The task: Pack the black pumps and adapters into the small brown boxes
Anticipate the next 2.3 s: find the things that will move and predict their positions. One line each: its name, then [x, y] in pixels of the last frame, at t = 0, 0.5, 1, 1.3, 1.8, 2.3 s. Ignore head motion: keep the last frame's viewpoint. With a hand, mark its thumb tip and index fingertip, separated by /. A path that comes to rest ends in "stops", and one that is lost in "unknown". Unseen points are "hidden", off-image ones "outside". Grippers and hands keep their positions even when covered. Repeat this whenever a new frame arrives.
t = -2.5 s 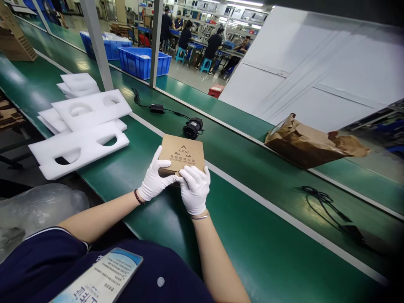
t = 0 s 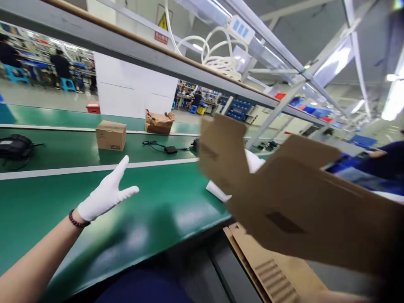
folding brown cardboard box: hidden [112, 206] [128, 217] [130, 226] [127, 216] [99, 196]

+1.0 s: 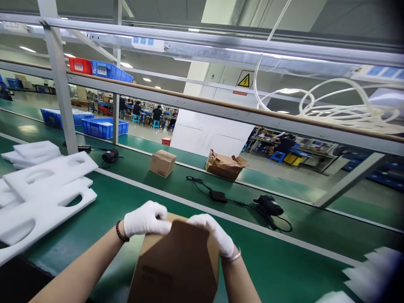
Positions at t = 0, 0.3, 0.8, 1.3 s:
folding brown cardboard box: [177, 265] [177, 279] [177, 262] [156, 221]
left hand: [173, 232]/[162, 226] [153, 287]/[162, 271] outside/[171, 255] [129, 251]/[134, 220]
right hand: [192, 230]/[186, 238] [185, 269]/[185, 273] outside/[185, 263] [199, 267]/[196, 237]

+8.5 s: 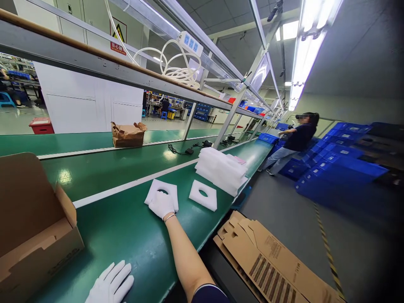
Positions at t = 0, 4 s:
white foam insert with round hole: [162, 194] [175, 190]
right hand: [154, 202]/[157, 198] [143, 178]/[152, 181]

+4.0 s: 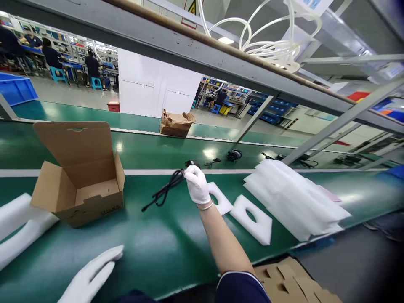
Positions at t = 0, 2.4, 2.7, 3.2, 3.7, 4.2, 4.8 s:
black pump: [234, 156] [88, 267] [74, 280] [38, 281] [42, 290] [39, 284] [28, 290]
black adapter with cord: [191, 167] [144, 247] stops
white foam insert with round hole: [218, 199] [209, 198] [186, 184] [84, 278] [92, 268] [88, 242] [92, 250]
white foam insert with arched cutout: [19, 227] [19, 227] [19, 227] [19, 227] [19, 227] [19, 227] outside
right hand: [185, 171]/[191, 178] [196, 204]/[204, 202] [173, 213]/[177, 194] [94, 246]/[82, 253] [102, 237]/[89, 243] outside outside

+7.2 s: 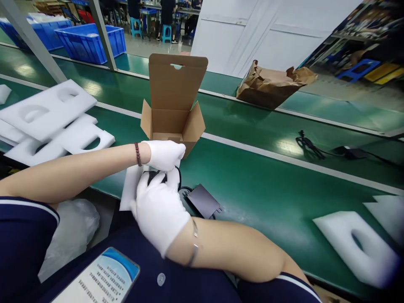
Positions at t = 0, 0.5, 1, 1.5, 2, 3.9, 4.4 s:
black pump: [153, 177] [153, 177] [153, 177] [157, 188] [173, 117] hidden hidden
black adapter with cord: [204, 201] [204, 201] [204, 201] [204, 201] [204, 201] [219, 124] [169, 124]
white foam insert with round hole: [175, 171] [174, 189] [176, 186] [187, 183] [189, 106] hidden [185, 142]
white foam insert with arched cutout: [130, 187] [130, 187] [130, 187] [133, 184] [151, 108] [152, 146] [152, 146]
left hand: [170, 166]/[177, 161] [166, 165]/[172, 160] [161, 159]/[164, 160] [150, 199]/[154, 177] [153, 118]/[152, 111] [186, 156]/[199, 109] [183, 164]/[177, 144]
right hand: [132, 205]/[145, 179] [171, 158]/[171, 162] [181, 191]/[185, 171] [185, 178]/[183, 168] [188, 106]/[191, 108] [212, 131]/[224, 116] [181, 121]/[180, 114]

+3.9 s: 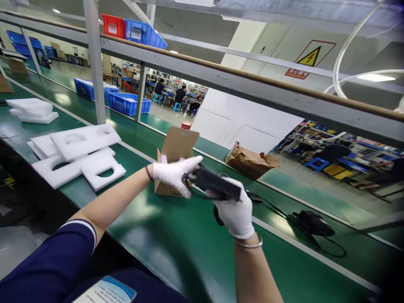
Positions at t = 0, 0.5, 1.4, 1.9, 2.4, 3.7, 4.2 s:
black adapter with cord: [216, 184] [177, 173] [182, 194] [175, 189] [175, 189] [175, 189] hidden
left hand: [189, 201]/[202, 169] [181, 210]/[179, 190] [176, 197]/[189, 188] [189, 185]/[205, 156] [175, 179]/[186, 182] [177, 180]/[182, 172] [173, 208]/[188, 192]
right hand: [211, 187]/[218, 179] [185, 172]/[185, 167] [203, 181]/[202, 175] [200, 191]/[206, 200] [180, 196]/[182, 201] [175, 198]/[180, 190] [193, 190]/[188, 180]

